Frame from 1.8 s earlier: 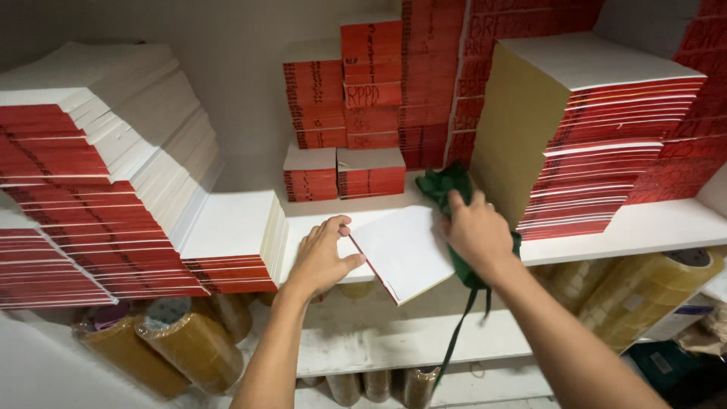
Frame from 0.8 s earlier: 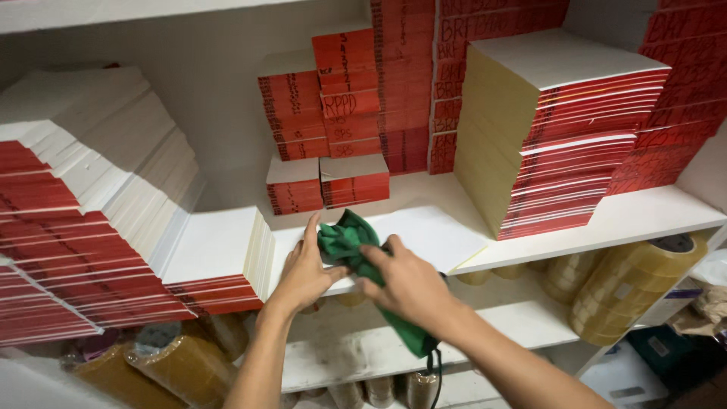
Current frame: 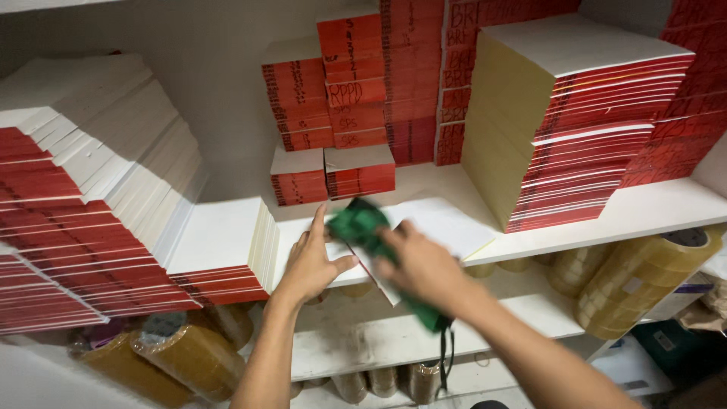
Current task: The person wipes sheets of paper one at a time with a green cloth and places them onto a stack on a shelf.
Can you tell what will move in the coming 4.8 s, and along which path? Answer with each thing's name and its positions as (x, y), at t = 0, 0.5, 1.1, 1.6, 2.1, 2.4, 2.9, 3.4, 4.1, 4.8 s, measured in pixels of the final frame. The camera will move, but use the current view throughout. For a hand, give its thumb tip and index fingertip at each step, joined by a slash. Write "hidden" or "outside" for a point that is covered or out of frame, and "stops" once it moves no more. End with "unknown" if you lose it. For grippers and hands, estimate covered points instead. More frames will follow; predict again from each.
green cloth: (384, 250) (420, 247) (462, 220) (521, 246) (500, 251) (442, 228) (370, 266) (393, 248) stops
white paper pad with red spine: (418, 241) (413, 247) (408, 251) (440, 223) (404, 242) (394, 249) (415, 242) (417, 244) stops
left hand: (358, 265)/(322, 205) (358, 266)/(325, 210) (374, 299)/(379, 255) (394, 242)/(402, 231) (370, 220)/(359, 221) (351, 243)/(328, 232) (343, 271)/(334, 249) (359, 272)/(346, 239) (360, 274)/(347, 235) (362, 274)/(339, 234)
right hand: (383, 268)/(381, 235) (413, 266)/(416, 239) (456, 234)/(468, 206) (514, 259)/(527, 221) (491, 265)/(500, 221) (435, 237)/(436, 204) (363, 284)/(361, 248) (394, 274)/(387, 239) (396, 269)/(390, 240) (385, 261)/(383, 232)

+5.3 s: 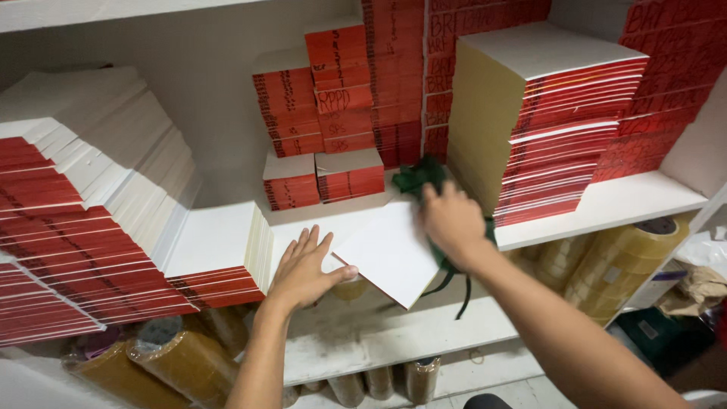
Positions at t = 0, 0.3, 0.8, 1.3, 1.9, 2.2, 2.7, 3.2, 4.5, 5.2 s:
green cloth: (434, 204) (363, 253) (391, 233) (421, 206) (452, 214) (466, 231) (574, 257) (649, 212) (649, 204) (644, 207)
white paper pad with red spine: (395, 252) (406, 241) (402, 250) (393, 253) (395, 250) (396, 248) (406, 235) (408, 128) (554, 39) (546, 40)
left hand: (358, 271)/(329, 236) (357, 269)/(328, 236) (358, 270)/(326, 237) (357, 270)/(325, 237) (350, 254)/(326, 234) (314, 248)/(326, 276) (403, 267)/(395, 260) (444, 153)/(418, 127) (573, 72)/(560, 62) (574, 70)/(557, 64)
right hand: (423, 212)/(428, 191) (358, 271)/(354, 237) (383, 251)/(381, 222) (414, 218)/(416, 191) (442, 220)/(448, 196) (455, 242)/(466, 212) (574, 267)/(579, 231) (639, 210)/(657, 190) (633, 212)/(649, 189) (629, 219)/(653, 192)

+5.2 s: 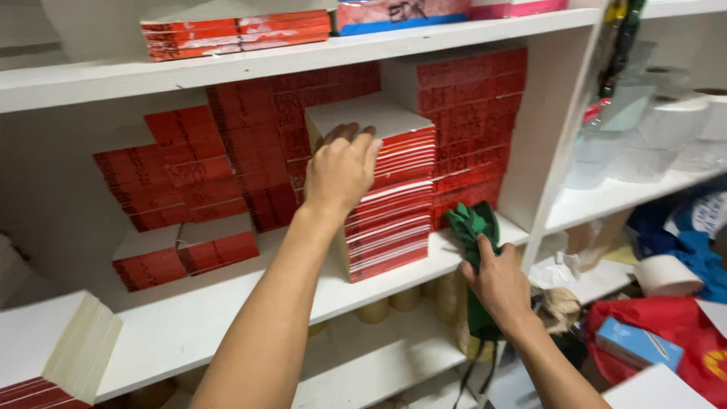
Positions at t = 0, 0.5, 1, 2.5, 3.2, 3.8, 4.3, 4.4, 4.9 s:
green cloth: (477, 252) outside outside outside (292, 281) (263, 283) (213, 331) (253, 294) (216, 321)
white paper pad with red spine: (653, 391) (653, 391) outside (297, 314) (270, 317) (266, 322) (288, 306) (273, 316) (286, 307)
left hand: (380, 145)/(372, 139) (459, 217)/(487, 182) outside (234, 313)/(247, 299) (199, 309)/(201, 292) (193, 365)/(169, 296) (195, 364)/(157, 289) (196, 367)/(164, 294) (197, 368)/(159, 289)
right hand: (467, 264)/(483, 238) outside outside outside/(358, 400) (283, 298)/(287, 269) (255, 305)/(264, 277) (205, 350)/(204, 313) (242, 308)/(249, 279) (213, 340)/(218, 304)

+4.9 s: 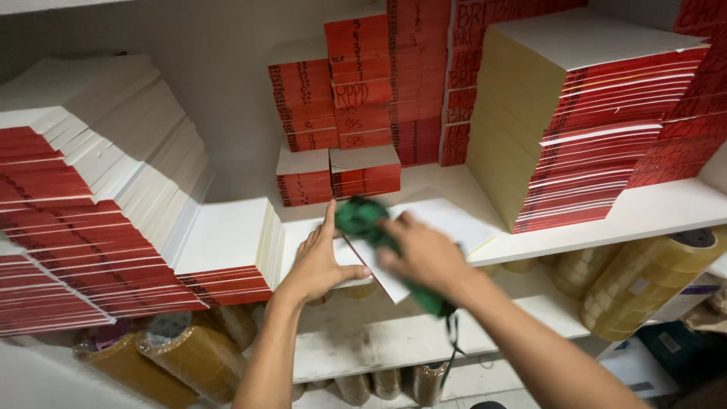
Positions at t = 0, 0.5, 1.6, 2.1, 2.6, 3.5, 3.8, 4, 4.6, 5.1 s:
green cloth: (384, 241) (377, 257) (447, 204) (443, 207) (380, 252) (447, 208) (467, 225) (486, 237) (541, 230) (459, 225)
white paper pad with red spine: (420, 242) (425, 242) (401, 248) (399, 249) (426, 240) (402, 248) (401, 249) (410, 250) (440, 214) (410, 245)
left hand: (373, 280)/(332, 202) (368, 279)/(331, 204) (371, 274)/(341, 213) (371, 277)/(340, 212) (365, 275)/(334, 206) (377, 278)/(333, 207) (374, 274)/(337, 214) (383, 290)/(370, 237) (393, 209)/(387, 220) (376, 233)/(366, 234)
right hand: (385, 257)/(383, 226) (369, 276)/(369, 241) (434, 221)/(444, 199) (432, 216)/(440, 198) (364, 269)/(366, 236) (435, 212)/(444, 192) (457, 230)/(469, 207) (473, 250)/(486, 219) (533, 246)/(548, 204) (452, 233)/(452, 198)

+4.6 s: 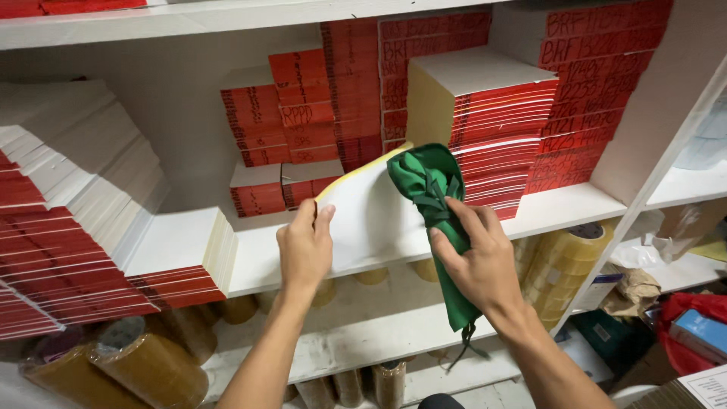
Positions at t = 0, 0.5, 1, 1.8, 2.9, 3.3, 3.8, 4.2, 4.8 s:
green cloth: (443, 222) (389, 224) (348, 239) (333, 257) (392, 223) (347, 240) (354, 250) (405, 220) (368, 212)
white paper pad with red spine: (369, 214) (354, 246) (368, 240) (374, 235) (353, 251) (372, 240) (364, 244) (344, 250) (340, 250)
left hand: (328, 210)/(324, 221) (322, 236)/(315, 238) (328, 276)/(300, 219) (321, 275)/(299, 217) (332, 280)/(297, 217) (323, 272)/(296, 216) (315, 248)/(305, 236) (306, 250)/(296, 239) (291, 222)/(292, 240)
right hand: (437, 235)/(447, 201) (382, 231)/(382, 201) (344, 249)/(342, 233) (328, 275)/(331, 250) (386, 239)/(387, 218) (345, 253)/(348, 234) (356, 265)/(349, 241) (398, 225)/(400, 203) (362, 221)/(364, 200)

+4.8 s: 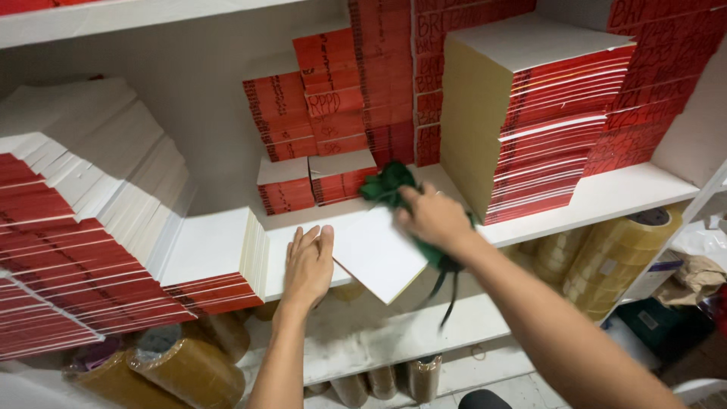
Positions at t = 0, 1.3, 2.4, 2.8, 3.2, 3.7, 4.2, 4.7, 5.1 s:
green cloth: (407, 207) (399, 222) (429, 211) (478, 246) (626, 239) (633, 208) (632, 208) (634, 205) (693, 282)
white paper pad with red spine: (381, 250) (384, 250) (379, 251) (389, 235) (412, 110) (549, 19) (555, 28) (558, 25) (586, 37)
left hand: (329, 223)/(327, 240) (327, 221)/(324, 235) (377, 272)/(383, 302) (392, 264)/(388, 247) (412, 150)/(412, 138) (517, 67)/(534, 35) (584, 52)/(554, 44) (589, 42)/(554, 35) (599, 62)/(545, 70)
right hand: (402, 217)/(401, 194) (392, 230)/(394, 208) (417, 206)/(426, 190) (473, 252)/(473, 224) (637, 239)/(633, 210) (623, 205)/(633, 186) (623, 205)/(628, 185) (623, 203)/(634, 181) (689, 288)/(711, 247)

